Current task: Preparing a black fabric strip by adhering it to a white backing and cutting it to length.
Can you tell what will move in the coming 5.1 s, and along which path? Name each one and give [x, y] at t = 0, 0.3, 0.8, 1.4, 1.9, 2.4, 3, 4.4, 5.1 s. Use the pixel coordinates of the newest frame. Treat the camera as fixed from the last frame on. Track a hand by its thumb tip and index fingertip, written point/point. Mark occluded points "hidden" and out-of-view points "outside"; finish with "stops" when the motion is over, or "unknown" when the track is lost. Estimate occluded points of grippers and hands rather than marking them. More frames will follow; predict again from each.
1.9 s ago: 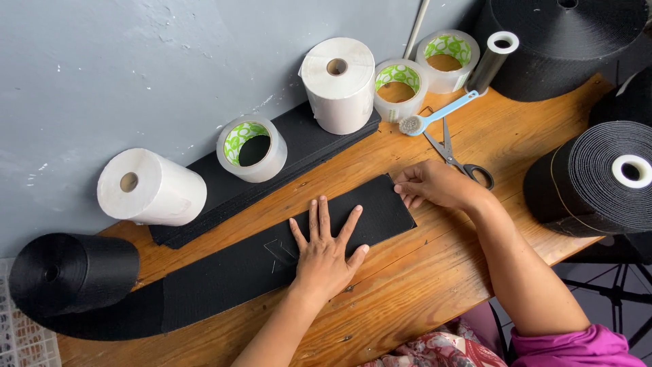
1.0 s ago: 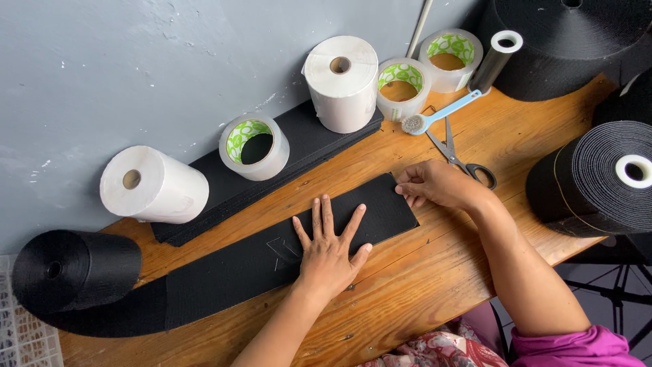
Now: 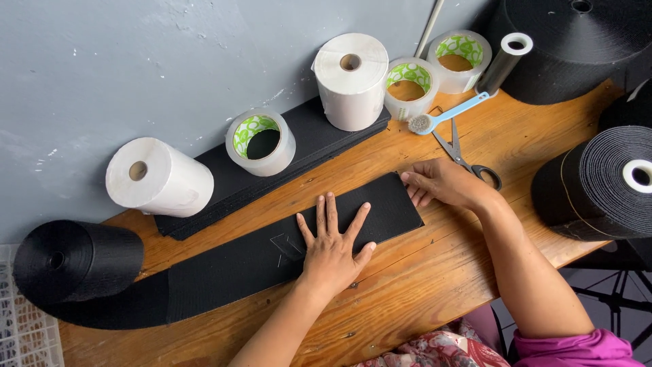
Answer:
black fabric strip with embossed logo: [293, 246] [294, 245] [297, 241] stops
right hand: [405, 177]/[403, 190] [400, 185]/[401, 189] [402, 183]/[406, 185] [408, 177]/[422, 184] [413, 174]/[426, 182] [413, 174]/[425, 182] [409, 175]/[420, 182] stops

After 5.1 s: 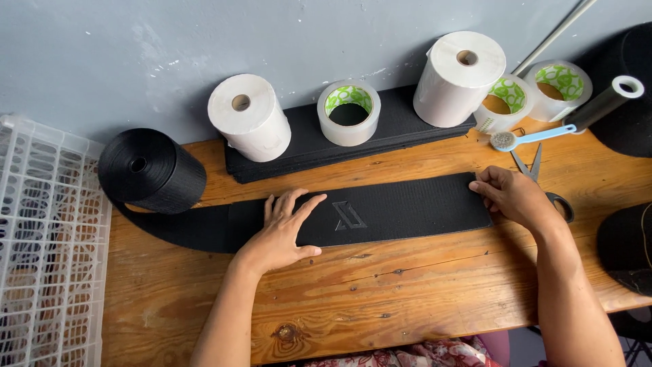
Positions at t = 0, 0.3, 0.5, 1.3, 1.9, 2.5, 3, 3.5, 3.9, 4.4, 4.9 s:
left hand: [318, 251]/[325, 197] [323, 255]/[329, 197] [326, 249]/[327, 193] [328, 244]/[319, 187] [328, 245]/[318, 186] [336, 250]/[326, 185] [358, 243]/[349, 184] [358, 242]/[352, 186] [359, 242]/[354, 184] [379, 236]/[367, 177] [378, 236]/[366, 177]
right hand: [471, 185]/[481, 196] [471, 186]/[481, 196] [470, 185]/[481, 195] [468, 179]/[484, 163] [370, 250]/[355, 184] [370, 244]/[358, 185] [370, 245]/[361, 190] [380, 243]/[366, 185] [380, 242]/[367, 185] [378, 245]/[370, 180] [403, 238]/[388, 173]

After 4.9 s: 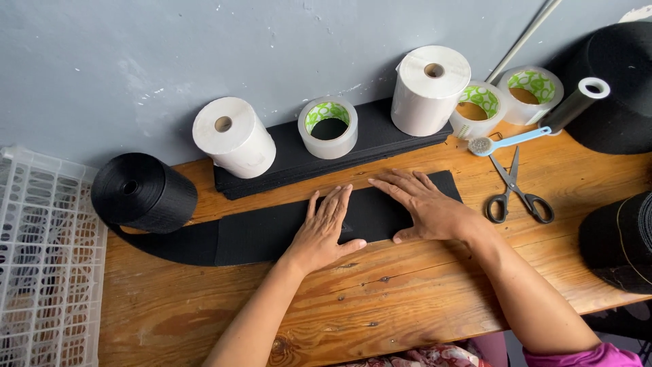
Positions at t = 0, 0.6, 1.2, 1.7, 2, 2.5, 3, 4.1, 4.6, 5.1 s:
right hand: [390, 245]/[372, 183] [394, 242]/[375, 186] [417, 237]/[398, 178] [434, 215]/[425, 162] [437, 210]/[426, 164] [444, 212]/[430, 166] [445, 210]/[433, 170] [386, 263]/[367, 195] [387, 247]/[370, 189] [391, 244]/[375, 188]

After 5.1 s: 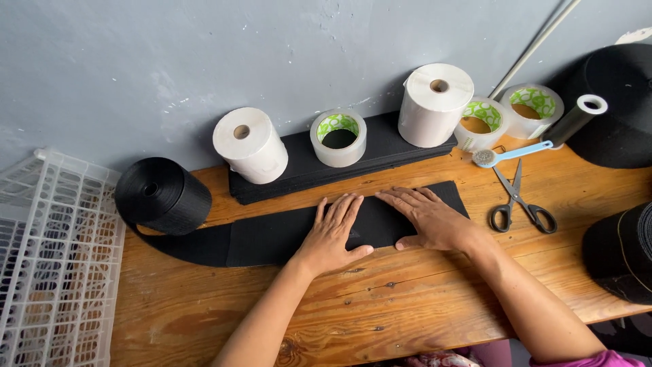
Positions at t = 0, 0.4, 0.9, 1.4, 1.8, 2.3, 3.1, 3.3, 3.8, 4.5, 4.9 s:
black fabric strip with embossed logo: [344, 226] [347, 226] [347, 225] [347, 223] [347, 222] [347, 221] [348, 221] [348, 221] [349, 221] [371, 219] [367, 217]
left hand: [373, 250]/[363, 197] [381, 251]/[371, 197] [382, 251]/[373, 196] [381, 251]/[372, 195] [382, 250]/[372, 195] [382, 250]/[372, 195] [383, 249]/[372, 195] [384, 248]/[372, 194] [383, 248]/[372, 194] [348, 249]/[344, 206] [349, 247]/[344, 205]
right hand: [395, 251]/[380, 196] [396, 251]/[383, 193] [470, 185]/[468, 193] [466, 197]/[461, 210] [468, 202]/[467, 210] [468, 199]/[468, 211] [466, 197]/[464, 209] [466, 197]/[464, 210] [465, 198]/[465, 212] [485, 187]/[492, 199] [469, 190]/[481, 177]

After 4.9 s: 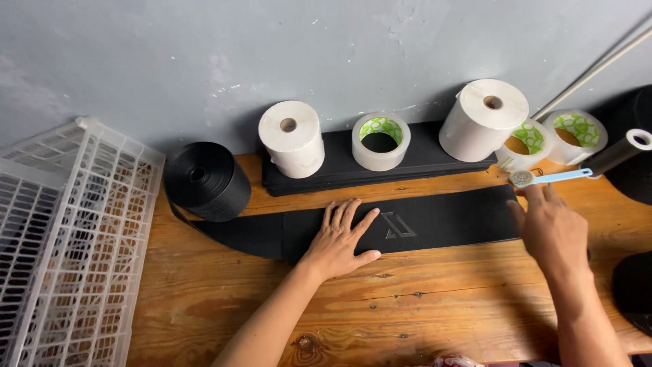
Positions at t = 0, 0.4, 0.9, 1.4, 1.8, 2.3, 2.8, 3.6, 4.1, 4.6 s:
black fabric strip with embossed logo: [400, 224] [399, 223] [399, 224] [399, 224] [408, 225] [421, 224] stops
roll of black fabric tape: [207, 181] [207, 181] [207, 181] [203, 189] [196, 207] [205, 218] stops
left hand: [378, 252]/[378, 209] [378, 255]/[369, 201] [247, 205]/[250, 173] [225, 204]/[216, 173] [227, 208]/[204, 185] [241, 210]/[205, 193] [291, 235]/[292, 220] [296, 231]/[298, 241] [299, 236]/[302, 237] [301, 237]/[304, 238]
right hand: [505, 209]/[518, 199] [385, 235]/[379, 212] [385, 235]/[378, 218] [386, 235]/[380, 220] [394, 237]/[387, 222] [408, 239]/[401, 224] stops

